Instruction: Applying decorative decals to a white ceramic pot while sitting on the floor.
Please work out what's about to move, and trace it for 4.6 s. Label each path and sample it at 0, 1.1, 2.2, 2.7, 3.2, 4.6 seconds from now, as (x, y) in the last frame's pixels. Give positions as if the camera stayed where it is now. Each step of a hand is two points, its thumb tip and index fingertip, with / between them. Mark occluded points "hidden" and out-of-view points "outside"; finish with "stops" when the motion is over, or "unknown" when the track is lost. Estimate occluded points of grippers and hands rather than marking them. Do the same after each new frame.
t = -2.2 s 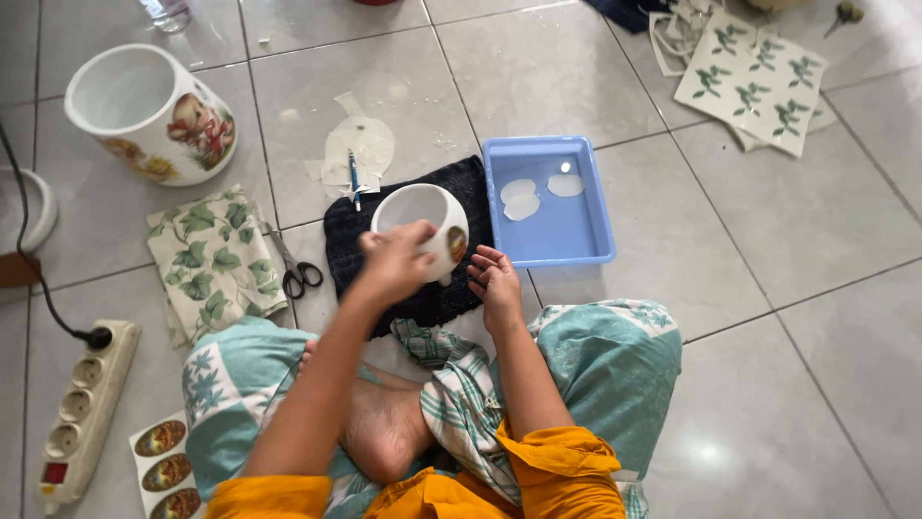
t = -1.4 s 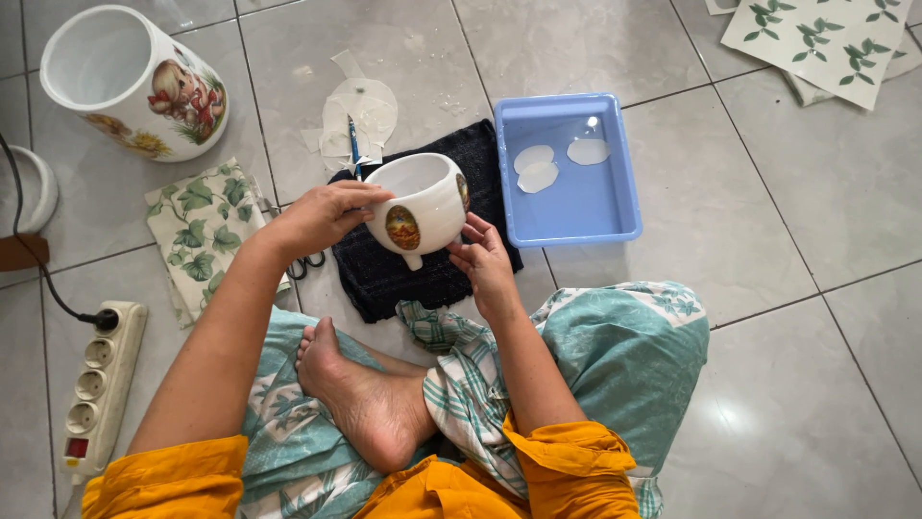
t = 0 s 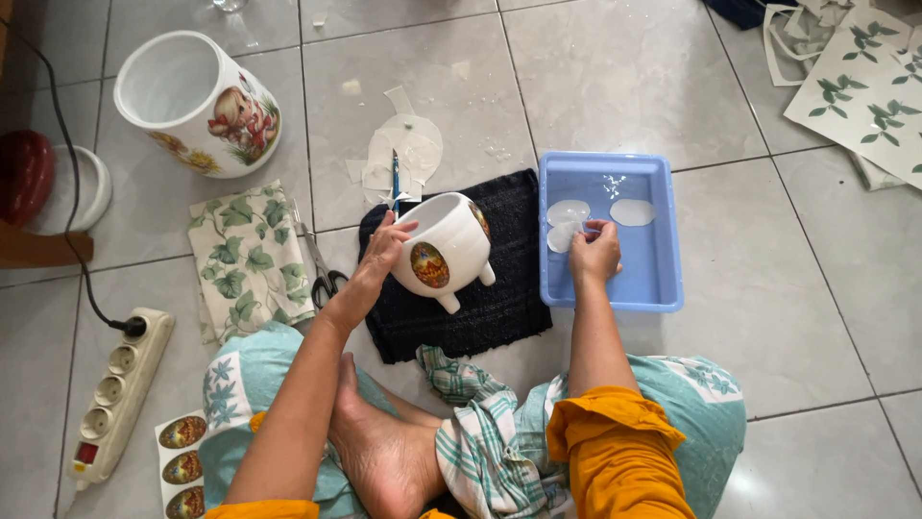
small white footed ceramic pot: (441, 245) (421, 248) stops
white oval paper cutout: (565, 236) (438, 249) (436, 247) (435, 249) (436, 251) (435, 256)
colorful oval decal: (429, 265) (409, 274) stops
left hand: (396, 241)/(419, 237) (384, 252)/(390, 267) (381, 251)/(391, 266) (380, 252)/(392, 267) (380, 254)/(395, 266) (373, 252)/(393, 265)
right hand: (577, 235)/(586, 228) (439, 259)/(453, 234) (454, 273)/(432, 259) (440, 277)/(433, 260) (436, 271)/(429, 247) (478, 254)/(472, 238)

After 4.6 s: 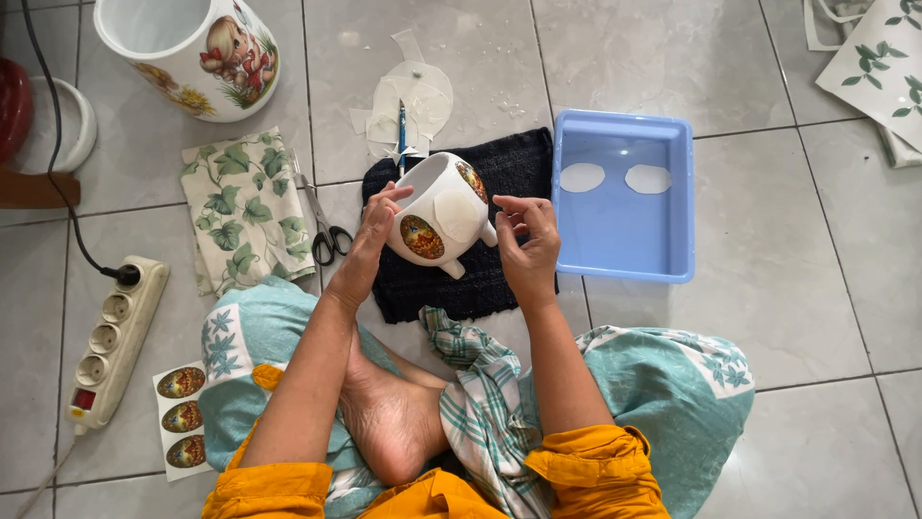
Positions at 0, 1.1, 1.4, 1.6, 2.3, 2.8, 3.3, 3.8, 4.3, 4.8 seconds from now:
small white footed ceramic pot: (439, 211) (446, 201) (447, 193) (446, 193) (441, 193) (441, 194) (448, 199) (449, 210) (451, 214) (480, 197)
white oval paper cutout: (457, 215) (476, 161) (479, 154) (476, 155) (472, 153) (471, 156) (480, 169) (478, 201) (477, 215) hidden
white oval paper cutout: (582, 177) (582, 177) (581, 181) (576, 127) (449, 223) (441, 226) (436, 238) (427, 243) (433, 233) (484, 203)
colorful oval decal: (421, 236) (475, 194) (478, 182) (473, 179) (468, 177) (468, 177) (469, 196) (444, 227) (440, 236) (513, 189)
left hand: (389, 207)/(410, 223) (438, 228)/(442, 191) (433, 199)/(448, 177) (420, 188)/(442, 175) (434, 202)/(442, 176) (432, 204)/(440, 176) (430, 203)/(441, 210) (409, 195)/(417, 231) (416, 206)/(419, 237) (458, 173)/(478, 193)
right hand: (501, 214)/(496, 196) (572, 191)/(606, 162) (596, 189)/(601, 187) (574, 165)/(586, 166) (472, 225)/(482, 225) (466, 227)/(478, 226) (465, 237)/(494, 231) (495, 233)/(508, 227) (488, 267)/(498, 254) (544, 221)/(536, 214)

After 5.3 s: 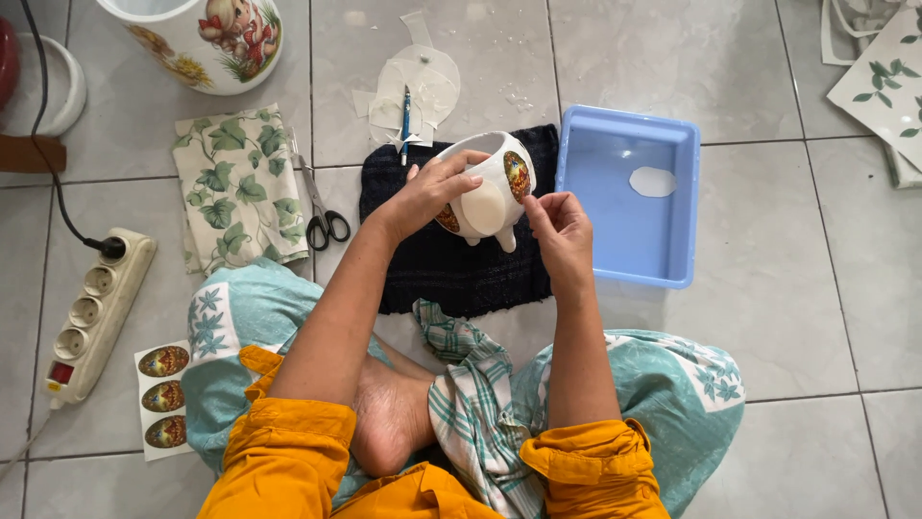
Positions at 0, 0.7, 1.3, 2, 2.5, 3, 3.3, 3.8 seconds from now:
small white footed ceramic pot: (481, 185) (476, 191) (445, 208) (453, 210) (465, 188) (472, 185) (474, 190) (472, 202)
white oval paper cutout: hidden (520, 173) (472, 203) (492, 215) (475, 226) (514, 205) (541, 191) (636, 222)
white oval paper cutout: (484, 208) (453, 216) (403, 240) (408, 243) (446, 217) (472, 219) (543, 184) (629, 209)
colorful oval decal: (517, 176) (496, 197) (435, 224) (444, 230) (480, 180) (494, 177) (493, 187) (502, 208)
left hand: (485, 172)/(491, 157) (454, 171)/(459, 187) (406, 201)/(418, 217) (415, 204)/(431, 215) (441, 190)/(440, 198) (463, 196)/(467, 202) (457, 183)/(465, 211) (470, 202)/(480, 210)
right hand: (529, 198)/(535, 206) (521, 221)/(531, 221) (510, 226)/(511, 228) (480, 225)/(500, 227) (450, 236)/(481, 206) (451, 229)/(475, 213) (537, 198)/(545, 201) (596, 213)/(596, 204)

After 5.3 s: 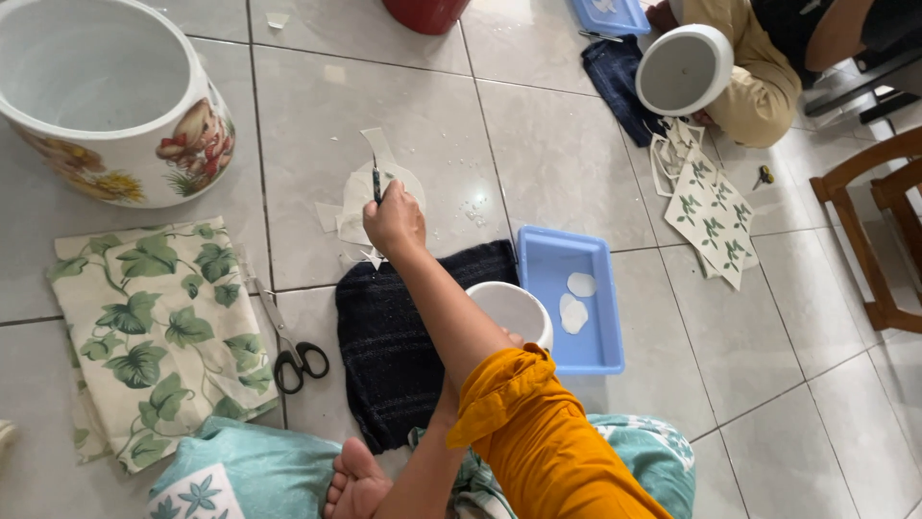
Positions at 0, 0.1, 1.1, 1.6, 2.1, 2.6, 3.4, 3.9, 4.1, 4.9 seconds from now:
small white footed ceramic pot: (507, 320) (508, 319) (495, 336) (502, 335) (498, 330) (507, 330) (513, 330) (516, 332) stops
blue craft knife: (377, 187) (383, 183) (468, 190) (595, 287) (578, 321) (572, 314) stops
colorful oval decal: hidden hidden hidden (534, 360) (503, 345) (510, 351) (520, 354) (527, 357) stops
left hand: (489, 341)/(480, 317) (493, 343)/(485, 321) (533, 360)/(506, 357) (526, 352)/(519, 340) (512, 337)/(480, 330) (521, 345)/(488, 336) (533, 349)/(497, 338) (532, 356)/(510, 320) (544, 358)/(530, 323) (541, 351)/(526, 317)
right hand: (373, 204)/(384, 204) (376, 202)/(385, 202) (469, 179)/(479, 149) (587, 280)/(566, 266) (570, 313)/(563, 312) (562, 310)/(557, 309) stops

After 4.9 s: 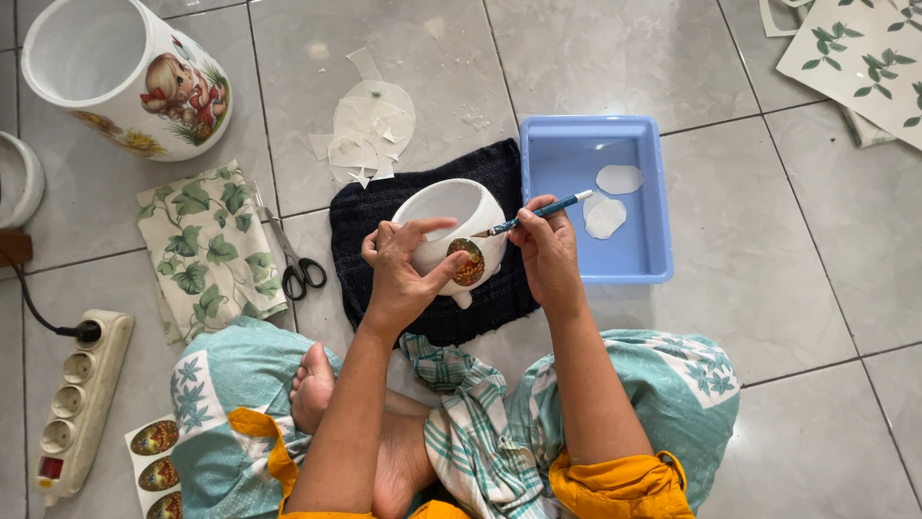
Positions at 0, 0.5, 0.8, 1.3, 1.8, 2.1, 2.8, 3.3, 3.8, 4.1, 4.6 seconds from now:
small white footed ceramic pot: (449, 235) (447, 234) (449, 234) (453, 240) (448, 233) (446, 232) (440, 234) (444, 238) (458, 239) (442, 235) (470, 303)
blue craft knife: (534, 213) (529, 214) (529, 215) (527, 188) (485, 174) stops
colorful oval decal: (465, 261) (466, 260) (466, 263) (467, 272) (464, 258) (464, 260) (469, 274) (570, 221) (577, 221) (563, 212) (488, 348)
left hand: (476, 256)/(455, 220) (474, 254)/(461, 224) (470, 246)/(466, 226) (473, 249)/(465, 245) (456, 238)/(459, 233) (456, 241)/(463, 233) (403, 230)/(450, 217) (416, 230)/(457, 226) (476, 275)/(479, 237) (466, 298)/(482, 268) (465, 354)/(464, 363)
right hand: (524, 209)/(528, 212) (516, 209)/(519, 213) (515, 212)/(518, 213) (509, 182)/(505, 170) (483, 226)/(478, 203) (464, 248)/(466, 227) (483, 263)/(484, 261) (585, 214)/(587, 210) (590, 212)/(593, 209) (577, 219)/(581, 215) (505, 347)/(504, 339)

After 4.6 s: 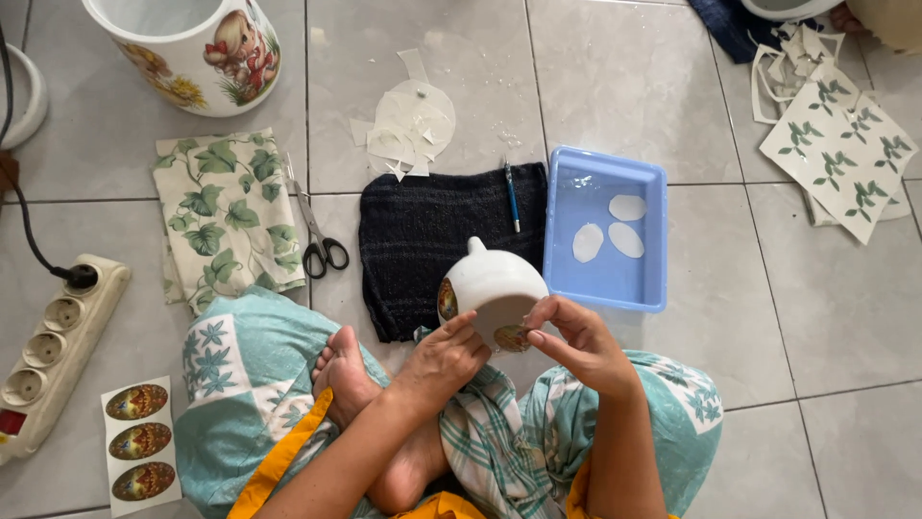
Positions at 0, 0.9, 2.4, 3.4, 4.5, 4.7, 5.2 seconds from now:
small white footed ceramic pot: (491, 296) (449, 255) (441, 264) (426, 278) (408, 275) (407, 275) (422, 273)
colorful oval decal: (513, 337) (515, 323) (444, 262) (444, 266) (416, 271) stops
left hand: (479, 342)/(480, 350) (447, 267)/(457, 248) (431, 233)/(440, 238) (425, 243)/(443, 252) (402, 226)/(406, 258) (405, 251)/(399, 269) (388, 247)/(391, 262)
right hand: (530, 337)/(528, 330) (522, 328)/(526, 320) (606, 259)/(623, 268) (437, 277)/(434, 238) (509, 244)/(513, 225) (513, 238)/(512, 226) (485, 255)/(479, 248)

